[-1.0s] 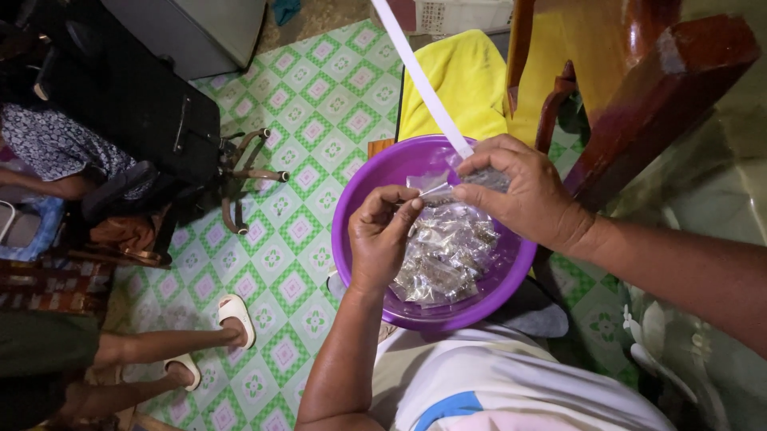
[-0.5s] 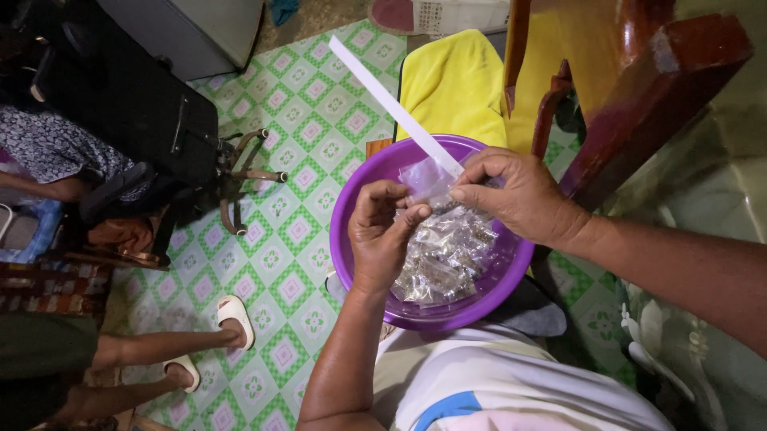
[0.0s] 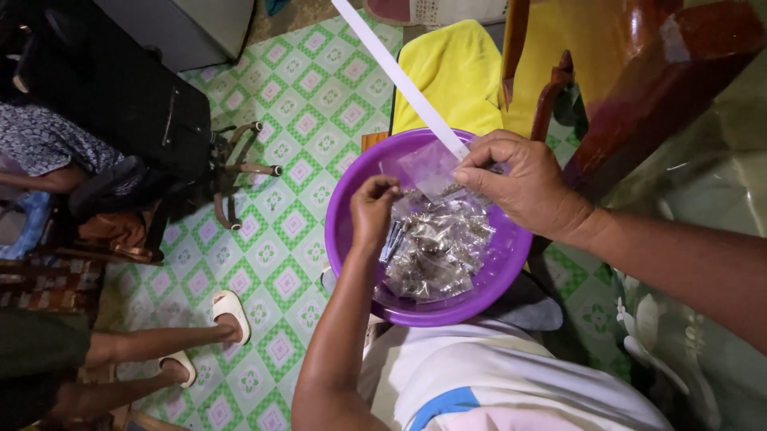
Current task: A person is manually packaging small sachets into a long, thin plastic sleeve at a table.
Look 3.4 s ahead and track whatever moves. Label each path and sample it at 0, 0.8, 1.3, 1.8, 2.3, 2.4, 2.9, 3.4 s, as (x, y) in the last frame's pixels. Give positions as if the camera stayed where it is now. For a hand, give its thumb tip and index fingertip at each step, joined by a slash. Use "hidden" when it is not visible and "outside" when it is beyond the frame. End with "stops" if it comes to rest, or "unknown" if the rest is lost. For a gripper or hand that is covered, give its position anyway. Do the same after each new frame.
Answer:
long white strip: (400, 79) (399, 79) (394, 88) (389, 83) (404, 53) (367, 73) (355, 130) (365, 129)
small clear filled sachet: (434, 171) (437, 172) (443, 183) (442, 185) (451, 180) (446, 185) (455, 198) (460, 201)
left hand: (398, 190)/(395, 180) (392, 187)/(382, 168) (432, 197)/(424, 184) (429, 193)/(420, 178) (422, 196)/(417, 191) (429, 201)/(423, 199) (443, 207)/(437, 211) (448, 202)/(447, 203)
right hand: (453, 175)/(460, 169) (453, 179)/(459, 173) (451, 184)/(456, 177) (451, 185)/(454, 179) (446, 188)/(449, 165) (439, 200)/(444, 177) (450, 205)/(451, 199) (454, 201)/(455, 196)

